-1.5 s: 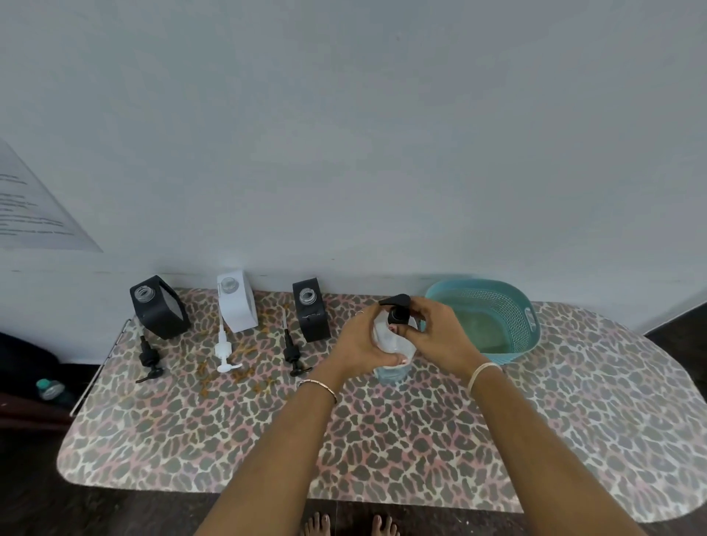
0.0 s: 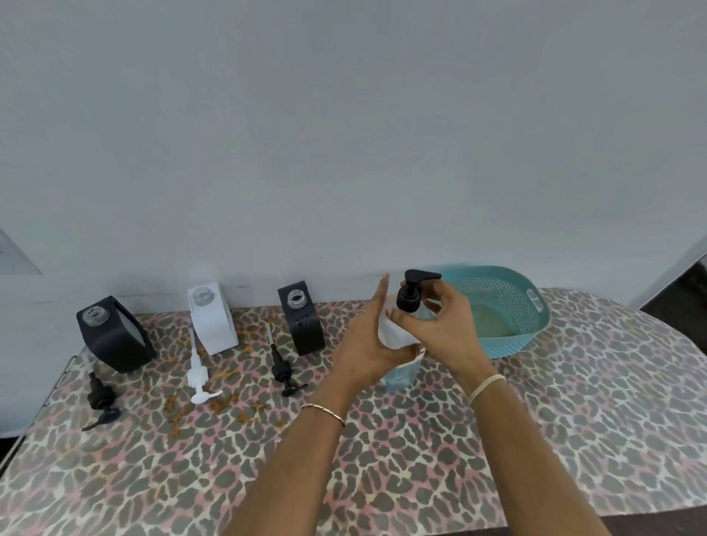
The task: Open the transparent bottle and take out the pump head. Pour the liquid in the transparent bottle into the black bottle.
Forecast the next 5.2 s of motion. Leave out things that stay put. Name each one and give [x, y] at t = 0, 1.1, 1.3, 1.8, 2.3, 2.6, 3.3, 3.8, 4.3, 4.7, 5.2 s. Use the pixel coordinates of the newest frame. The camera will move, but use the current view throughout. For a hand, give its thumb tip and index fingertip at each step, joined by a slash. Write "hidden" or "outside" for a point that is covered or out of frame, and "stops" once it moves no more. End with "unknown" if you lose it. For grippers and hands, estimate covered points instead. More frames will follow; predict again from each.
transparent plastic bottle: [401, 347] [398, 366] [397, 366] [397, 367] [396, 367] [397, 365] [397, 362] [397, 361] stops
black pump head with long tube: [411, 292] [409, 285] [407, 288] [407, 289] [409, 286] [410, 276] [573, 207] [632, 319] [539, 385] [519, 381] [514, 381]
left hand: [426, 350]/[386, 275] [427, 352]/[388, 295] [424, 340]/[388, 302] [429, 340]/[389, 299] [429, 339]/[384, 294] stops
right hand: [388, 309]/[405, 282] [403, 303]/[403, 285] [386, 308]/[397, 287] [393, 308]/[412, 286] [396, 304]/[416, 290] [393, 295]/[401, 276] [552, 224]/[557, 198] [631, 314]/[627, 315] [528, 381]/[536, 388] [499, 385]/[502, 388] [501, 391]/[505, 386]

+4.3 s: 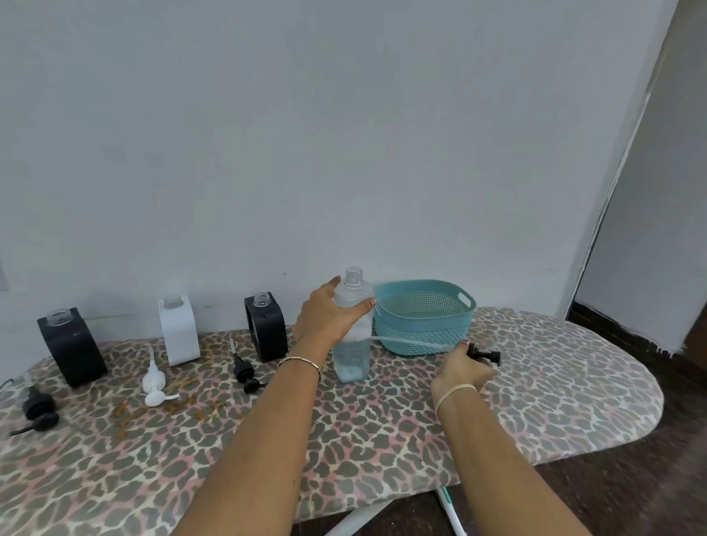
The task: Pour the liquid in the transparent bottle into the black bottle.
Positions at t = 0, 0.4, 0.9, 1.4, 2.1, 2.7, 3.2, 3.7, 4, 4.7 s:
transparent plastic bottle: [352, 329] [352, 328] [352, 329] [351, 328] [352, 321] [354, 321] [364, 327] [359, 337] [365, 338] [370, 327]
black pump head with long tube: [476, 354] [462, 360] [457, 358] [451, 368] stops
black square bottle with clear window: [266, 327] [266, 327] [266, 327] [266, 327] [265, 316] [278, 326] [295, 356] [301, 377] [302, 378] [304, 366]
left hand: [375, 299]/[337, 274] [375, 298]/[337, 274] [374, 299]/[336, 274] [346, 311]/[306, 281] [292, 319]/[249, 311] [279, 315]/[260, 305] [280, 350]/[282, 319] [280, 378]/[287, 335] [280, 372]/[292, 333] [283, 352]/[292, 321]
right hand: [464, 343]/[474, 356] [445, 360]/[450, 369] [447, 363]/[450, 363] [360, 333]/[387, 311] [324, 325]/[368, 307] [326, 325]/[370, 312] [342, 330]/[376, 313] [350, 358]/[364, 315] [369, 359]/[363, 314] [380, 343]/[360, 298]

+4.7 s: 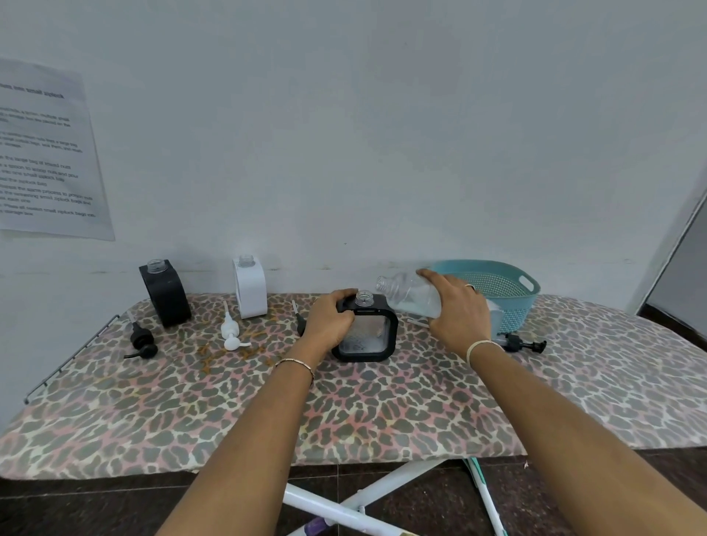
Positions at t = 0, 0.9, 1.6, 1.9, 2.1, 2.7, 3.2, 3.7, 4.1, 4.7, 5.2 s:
left hand: [347, 314]/[356, 287] [375, 308]/[356, 289] stops
right hand: [440, 315]/[423, 270] [438, 308]/[417, 263] [433, 303]/[414, 261] [433, 300]/[413, 259] stops

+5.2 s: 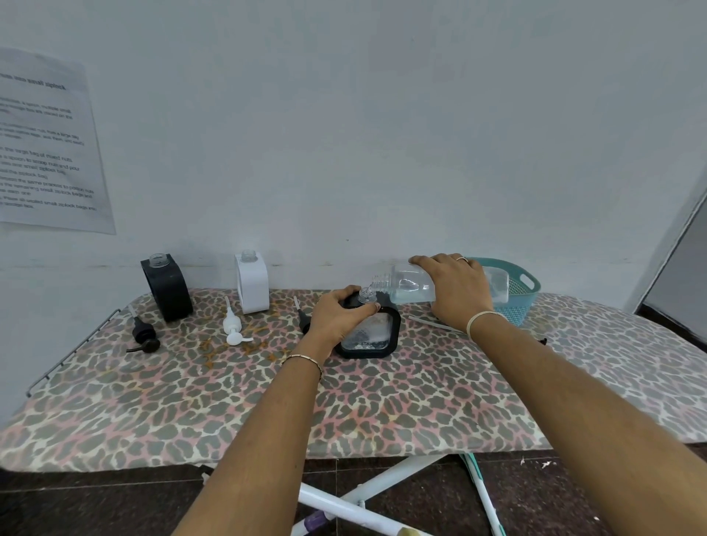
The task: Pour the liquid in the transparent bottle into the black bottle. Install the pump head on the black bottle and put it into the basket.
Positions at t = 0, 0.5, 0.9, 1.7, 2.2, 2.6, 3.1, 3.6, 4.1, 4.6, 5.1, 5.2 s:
transparent plastic bottle: [431, 283] [431, 283] [431, 283] [431, 284] [430, 282] [430, 282] [430, 283] [430, 283] [432, 290] [427, 290] [433, 303] [435, 304]
left hand: [378, 306]/[360, 287] [379, 306]/[360, 287] [379, 306]/[360, 288] [378, 307]/[360, 289] [379, 306]/[360, 287] [379, 305]/[360, 286] [378, 306]/[360, 287] [379, 306]/[360, 287] [379, 305]/[359, 288] [378, 303]/[361, 288] [362, 298]/[370, 305] [363, 298]/[370, 303]
right hand: [439, 294]/[415, 254] [437, 294]/[415, 255] [439, 292]/[415, 254] [439, 292]/[415, 254] [441, 291]/[416, 255] [441, 290]/[416, 254] [440, 290]/[415, 254] [440, 290]/[416, 255] [437, 301]/[423, 260] [423, 307]/[429, 267] [414, 300]/[443, 288] [415, 300]/[444, 290]

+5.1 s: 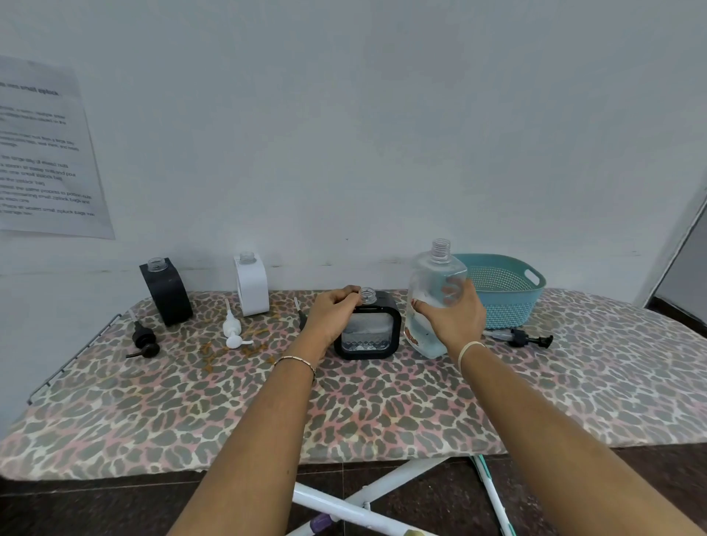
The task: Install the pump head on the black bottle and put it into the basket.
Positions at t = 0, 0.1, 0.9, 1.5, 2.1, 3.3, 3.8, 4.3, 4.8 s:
black pump head with short tube: [303, 320] [303, 320] [303, 320] [303, 320] [317, 311] [365, 253] [368, 284] stops
left hand: [361, 299]/[369, 305] [362, 298]/[369, 304] [351, 299]/[343, 279] [281, 335]/[305, 305] [303, 316]/[320, 293] [373, 262]/[361, 245] [375, 297]/[368, 281] [369, 303]/[353, 288] [364, 301]/[350, 286]
right hand: [414, 299]/[444, 286] [416, 299]/[445, 288] [408, 317]/[456, 308] [342, 338]/[405, 309] [345, 343]/[405, 310] [348, 342]/[404, 314] [349, 344]/[402, 315] [381, 323]/[408, 295] [364, 292]/[372, 284]

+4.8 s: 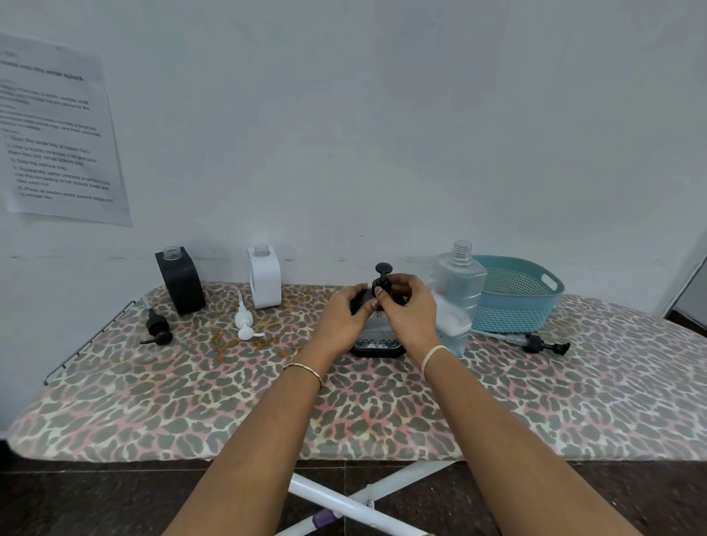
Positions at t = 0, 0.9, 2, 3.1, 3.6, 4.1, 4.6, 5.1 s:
black square bottle with clear window: [378, 325] [376, 326] [377, 326] [377, 326] [377, 325] [377, 325] [378, 326] [403, 335]
black pump head with short tube: [382, 282] [380, 284] [382, 281] [383, 280] [384, 281] [383, 281] [385, 284] [407, 285]
left hand: [379, 298]/[365, 283] [376, 298]/[363, 284] [372, 302]/[365, 283] [374, 303]/[364, 284] [374, 304]/[365, 284] [375, 303]/[364, 282] [374, 316]/[369, 285] [391, 316]/[393, 283]
right hand: [379, 289]/[388, 281] [391, 289]/[391, 282] [372, 285]/[382, 279] [370, 287]/[379, 283] [377, 290]/[381, 285] [373, 288]/[383, 282] [378, 307]/[389, 282] [409, 334]/[414, 303]

